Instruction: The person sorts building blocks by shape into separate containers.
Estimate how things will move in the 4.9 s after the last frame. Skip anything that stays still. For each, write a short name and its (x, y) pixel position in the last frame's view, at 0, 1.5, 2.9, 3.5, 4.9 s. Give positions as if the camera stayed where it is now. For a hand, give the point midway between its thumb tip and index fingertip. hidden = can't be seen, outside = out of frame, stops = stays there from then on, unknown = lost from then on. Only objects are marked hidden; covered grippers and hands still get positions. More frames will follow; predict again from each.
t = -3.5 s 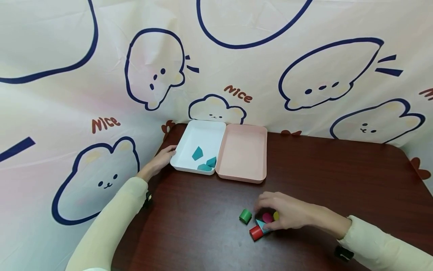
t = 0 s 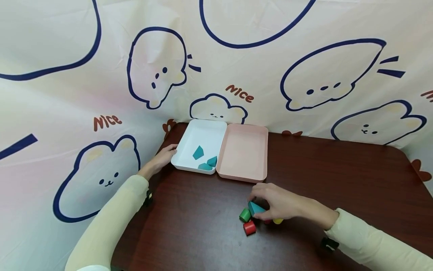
teal triangular block: (256, 209) (237, 176) (218, 153) (211, 152) (208, 165)
right hand: (246, 209) (229, 178) (212, 155) (204, 152) (211, 153)

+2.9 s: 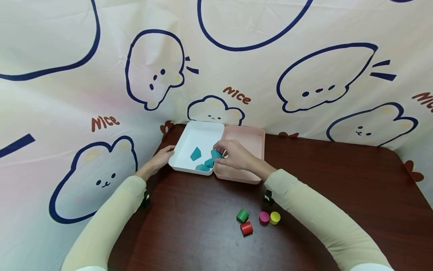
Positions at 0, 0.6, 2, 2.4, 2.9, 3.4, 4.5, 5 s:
teal triangular block: (216, 154) (208, 153) (205, 165) stops
left hand: (171, 148) (171, 148) (171, 148) (171, 148) (171, 147) (186, 139) (227, 157) (239, 175)
right hand: (209, 156) (202, 153) (208, 154) (219, 155) (232, 155) (249, 155) (286, 167) (280, 163)

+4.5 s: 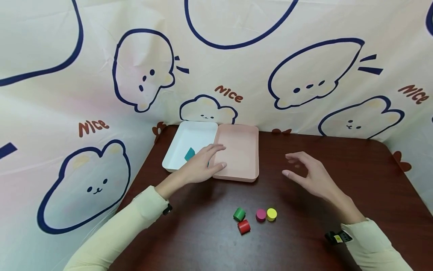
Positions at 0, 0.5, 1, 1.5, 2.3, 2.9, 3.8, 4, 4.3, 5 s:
green cylinder block: (239, 215) (239, 215) (239, 215) (239, 214) (239, 214) (239, 213) (244, 180) (244, 172) (243, 166) (250, 166)
left hand: (222, 156) (234, 174) (239, 200) (240, 211) (239, 215) (238, 214) (243, 180) (243, 172) (242, 167) (249, 166)
right hand: (280, 163) (274, 160) (262, 154) (256, 146) stops

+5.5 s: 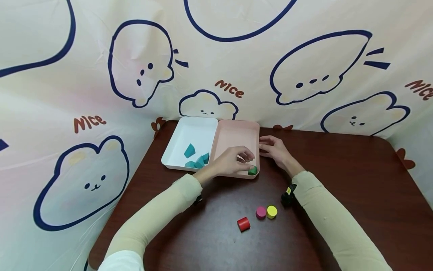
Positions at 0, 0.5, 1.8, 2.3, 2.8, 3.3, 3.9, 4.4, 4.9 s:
left hand: (249, 164) (253, 176) (263, 212) (262, 214) (260, 214) (259, 214) (259, 216) (259, 215) (258, 208)

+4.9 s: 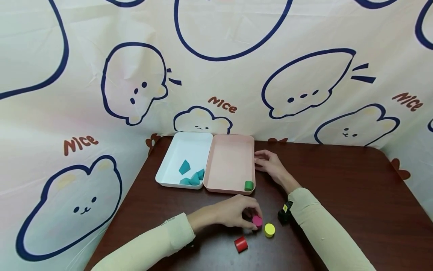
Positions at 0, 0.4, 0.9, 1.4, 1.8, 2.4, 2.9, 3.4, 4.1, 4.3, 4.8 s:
pink cylinder block: (257, 222) (256, 214) (255, 204) (253, 194) (251, 183) (250, 172) (249, 171) (249, 173) stops
left hand: (254, 224) (254, 215) (253, 207) (251, 195) (249, 183) (248, 172) (247, 171) (247, 173) (246, 175) stops

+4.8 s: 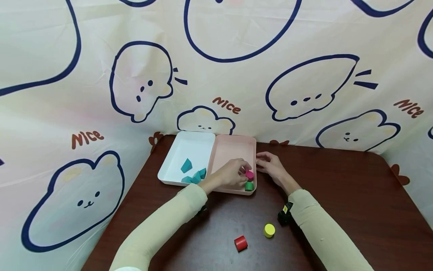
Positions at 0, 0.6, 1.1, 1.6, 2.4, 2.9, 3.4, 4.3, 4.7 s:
yellow cylinder block: (269, 230) (269, 230) (269, 230) (269, 230) (270, 231) (269, 231) (270, 232) (266, 226) (261, 218)
left hand: (245, 175) (248, 179) (259, 194) (268, 218) (270, 235) (267, 233) (267, 233) (264, 229) (258, 221)

